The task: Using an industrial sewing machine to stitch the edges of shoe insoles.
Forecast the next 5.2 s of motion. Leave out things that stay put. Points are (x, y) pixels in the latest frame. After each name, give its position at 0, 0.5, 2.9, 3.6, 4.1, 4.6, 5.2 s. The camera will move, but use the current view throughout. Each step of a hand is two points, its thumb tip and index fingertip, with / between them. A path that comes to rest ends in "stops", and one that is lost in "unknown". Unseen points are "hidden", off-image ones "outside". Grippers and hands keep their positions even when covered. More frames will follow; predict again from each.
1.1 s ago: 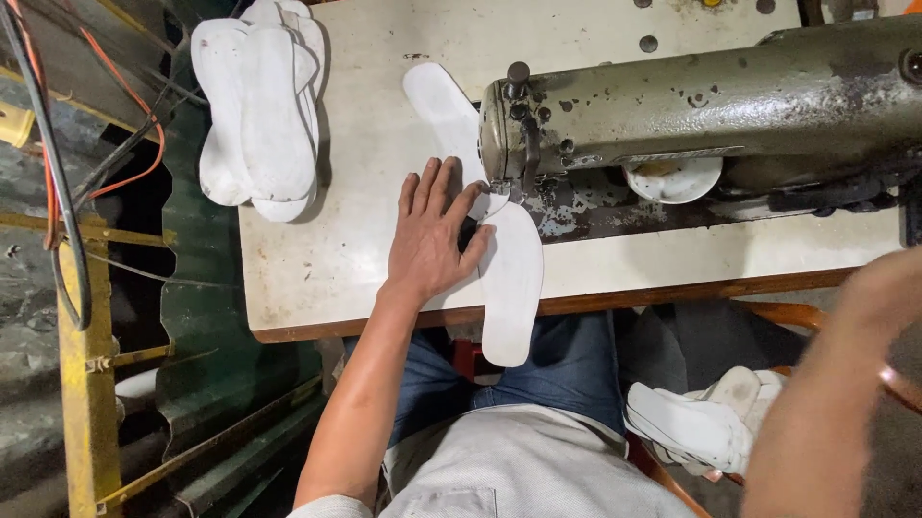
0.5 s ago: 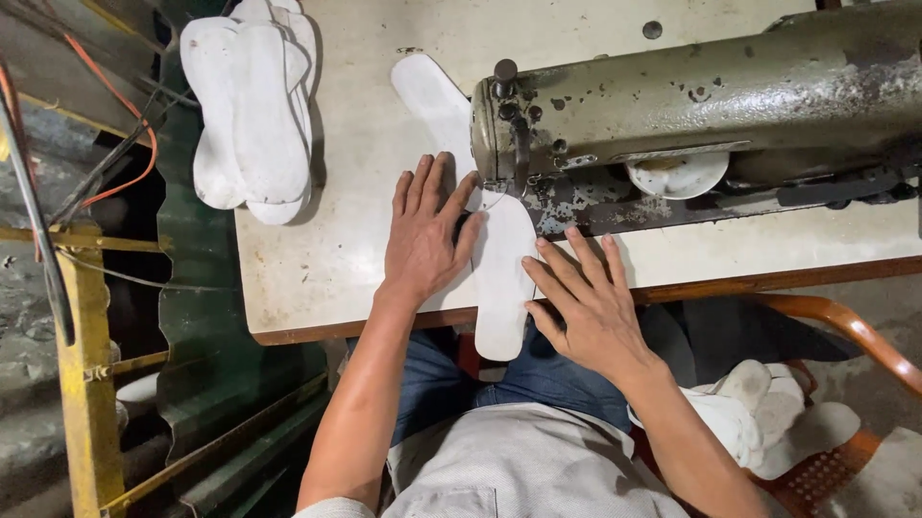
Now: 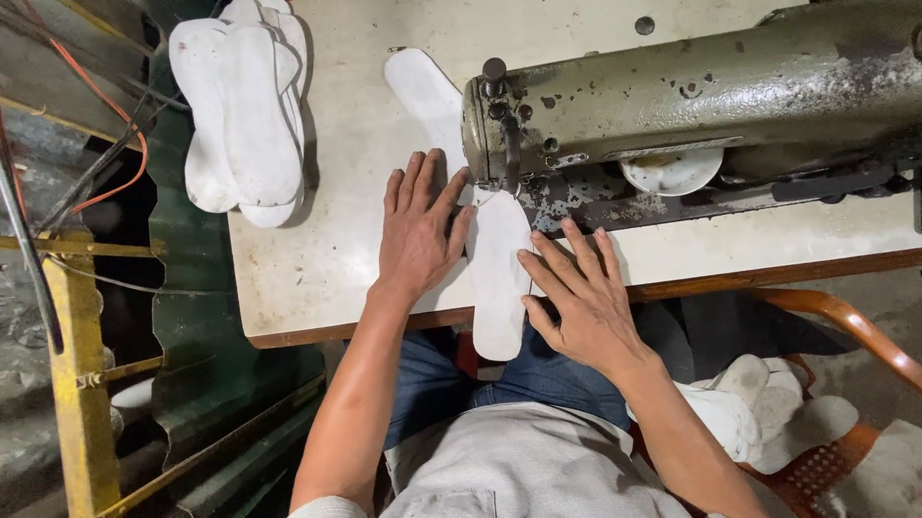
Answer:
white shoe insole: (435, 114) (438, 112) (426, 110) (413, 96) (425, 94) (423, 128) (244, 73)
white shoe insole: (500, 273) (502, 274) (507, 266) (504, 257) (502, 251) (505, 246) (502, 236)
left hand: (473, 209)/(467, 173) (472, 208)/(466, 171) (470, 203)/(460, 165) (465, 182)/(435, 149) (434, 186)/(430, 170) (441, 195)/(396, 172) (282, 162)/(205, 142)

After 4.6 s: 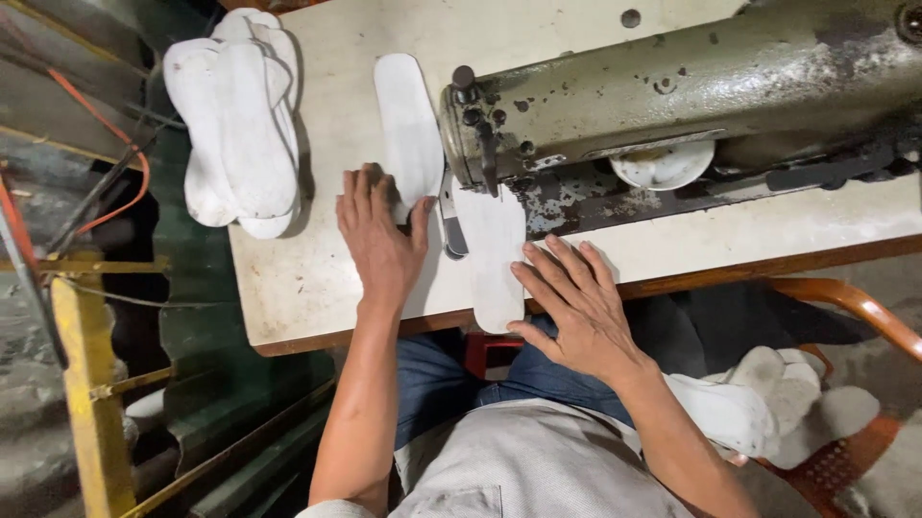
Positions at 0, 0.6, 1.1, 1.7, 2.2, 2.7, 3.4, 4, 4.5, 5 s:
white shoe insole: (409, 134) (230, 91) (259, 107) stops
white shoe insole: (494, 248) (492, 238) (500, 233) (494, 224) (489, 219) (489, 213) (487, 200) (487, 191) (486, 182) (485, 174)
left hand: (431, 199)/(386, 178) (272, 175)/(196, 159) (494, 260)/(481, 224) (485, 254)/(470, 217) (481, 250)/(465, 215) (481, 251)/(465, 216) (460, 238)/(459, 212) (457, 187)/(460, 151) stops
right hand: (507, 326)/(508, 267) (506, 326)/(511, 264) (681, 252)/(616, 212) (532, 289)/(525, 253) (498, 276)/(503, 222) (491, 284)/(502, 220) (494, 276)/(501, 233) (500, 266)/(501, 234) (502, 265)/(502, 242) (503, 267)/(502, 243)

